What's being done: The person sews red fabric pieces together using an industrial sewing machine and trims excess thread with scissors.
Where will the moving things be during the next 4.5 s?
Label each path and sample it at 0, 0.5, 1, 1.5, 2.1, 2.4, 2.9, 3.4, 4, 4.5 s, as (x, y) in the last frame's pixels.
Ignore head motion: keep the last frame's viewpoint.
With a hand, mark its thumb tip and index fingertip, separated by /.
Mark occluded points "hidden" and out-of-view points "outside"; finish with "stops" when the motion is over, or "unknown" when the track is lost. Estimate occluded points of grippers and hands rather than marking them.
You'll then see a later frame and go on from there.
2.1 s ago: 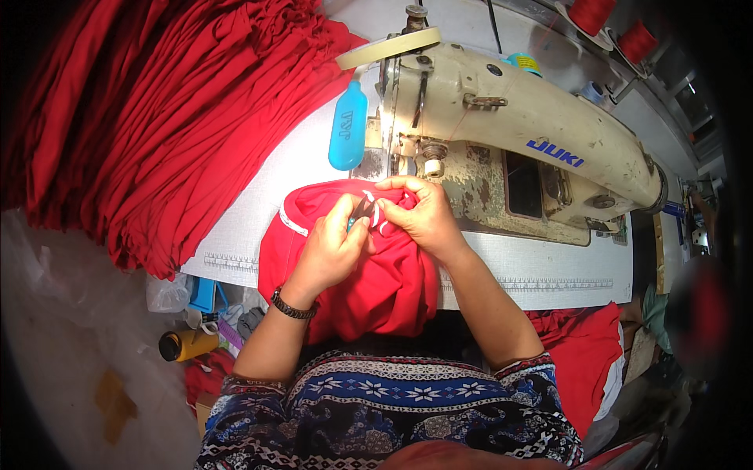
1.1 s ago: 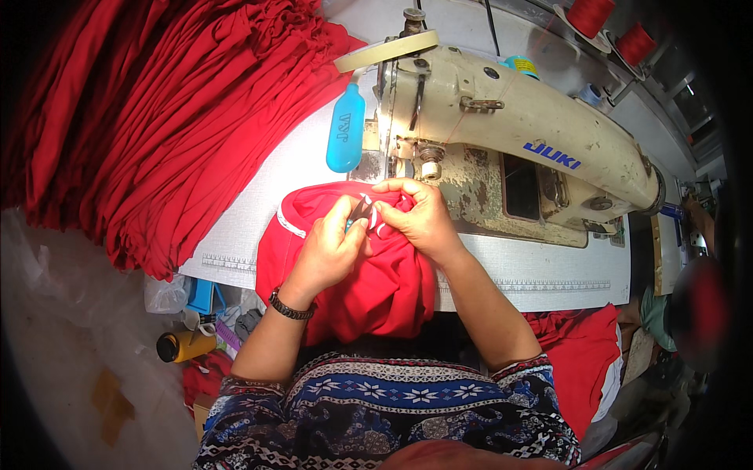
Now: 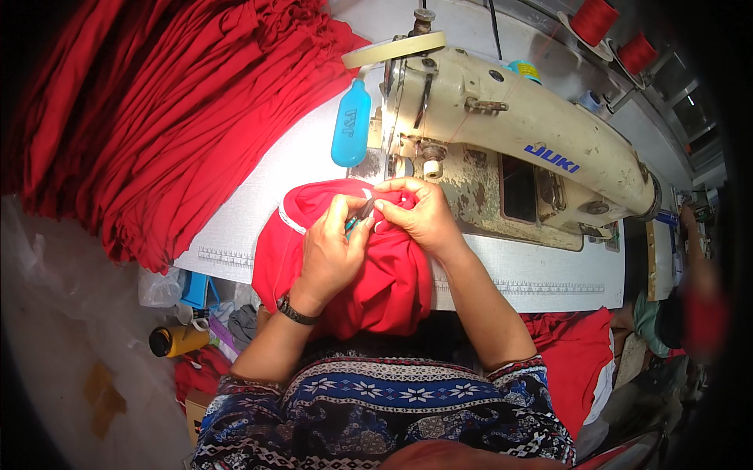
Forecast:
teal thread snips: (355, 220) (350, 213) (357, 211) (357, 211) (357, 209) (358, 207) (358, 207) (355, 206) (335, 195) (334, 186)
red shirt with white neck tape: (359, 268) (352, 263) (356, 261) (356, 262) (356, 262) (356, 263) (356, 263) (355, 262) (351, 273) (341, 269)
left hand: (368, 220)/(361, 204) (355, 202)/(362, 195) (363, 211)/(371, 211) (364, 211)/(368, 213) (363, 207)/(370, 206) (363, 206)/(368, 205) (363, 210)/(369, 209) (360, 205)/(364, 207) (334, 192)/(340, 192) (333, 189)/(341, 188)
right hand: (377, 206)/(375, 190) (383, 196)/(377, 193) (382, 198)/(383, 186) (380, 199)/(381, 185) (380, 199)/(381, 186) (379, 198)/(380, 186) (380, 197)/(380, 186) (375, 196)/(376, 185) (355, 192)/(359, 183) (351, 190)/(354, 177)

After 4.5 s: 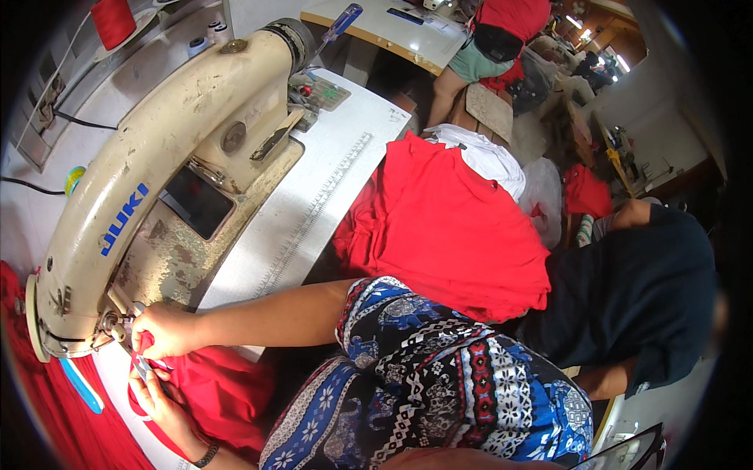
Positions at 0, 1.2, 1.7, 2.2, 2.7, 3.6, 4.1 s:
teal thread snips: (142, 369) (161, 375) (160, 372) stops
left hand: (145, 371)/(146, 364) (163, 367)/(165, 363) (161, 363)/(164, 359) stops
right hand: (149, 358)/(140, 349) (154, 347)/(147, 339) stops

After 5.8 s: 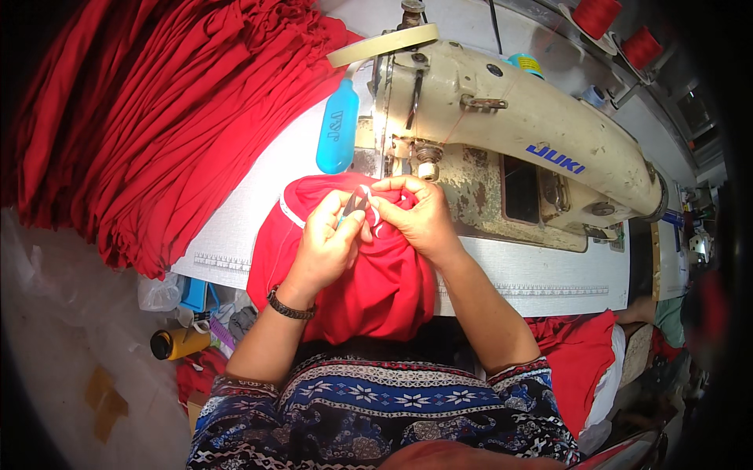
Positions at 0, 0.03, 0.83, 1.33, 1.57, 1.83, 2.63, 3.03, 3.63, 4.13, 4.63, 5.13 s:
teal thread snips: (348, 209) (348, 209) (345, 213) (336, 204) (350, 198) (346, 199) (303, 185) (521, 292) (545, 256) stops
red shirt with white neck tape: (352, 264) (351, 265) (349, 265) (351, 266) (351, 266) (350, 267) (343, 261) (336, 254) (341, 274) (316, 267) (205, 265) (314, 249)
left hand: (359, 211)/(364, 209) (354, 208)/(359, 205) (356, 212)/(362, 213) (353, 200)/(354, 188) (361, 200)/(358, 192) (356, 202)/(354, 193) (311, 200)/(310, 195) (495, 295)/(499, 285) (504, 273)/(525, 263) (247, 202)/(251, 187) (195, 88)/(202, 83) (336, 154)/(330, 149)
right hand: (374, 201)/(372, 190) (373, 201)/(371, 191) (375, 204)/(376, 189) (375, 201)/(377, 186) (373, 199)/(374, 185) (376, 198)/(374, 188) (385, 191)/(376, 187) (377, 196)/(375, 190) (352, 195)/(357, 177) (348, 200)/(354, 193) (227, 273)/(219, 245) (355, 257)/(364, 241)

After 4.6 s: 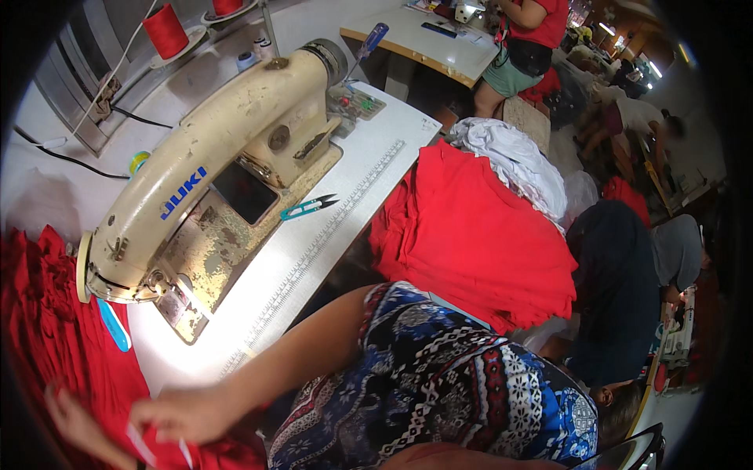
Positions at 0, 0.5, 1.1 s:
red shirt with white neck tape: (177, 446) (215, 373) (210, 367)
left hand: (76, 369)/(76, 362) (164, 310)/(161, 309) (173, 277)/(171, 271)
right hand: (169, 440)/(151, 432) (230, 353)/(223, 340) (236, 337)/(210, 319)

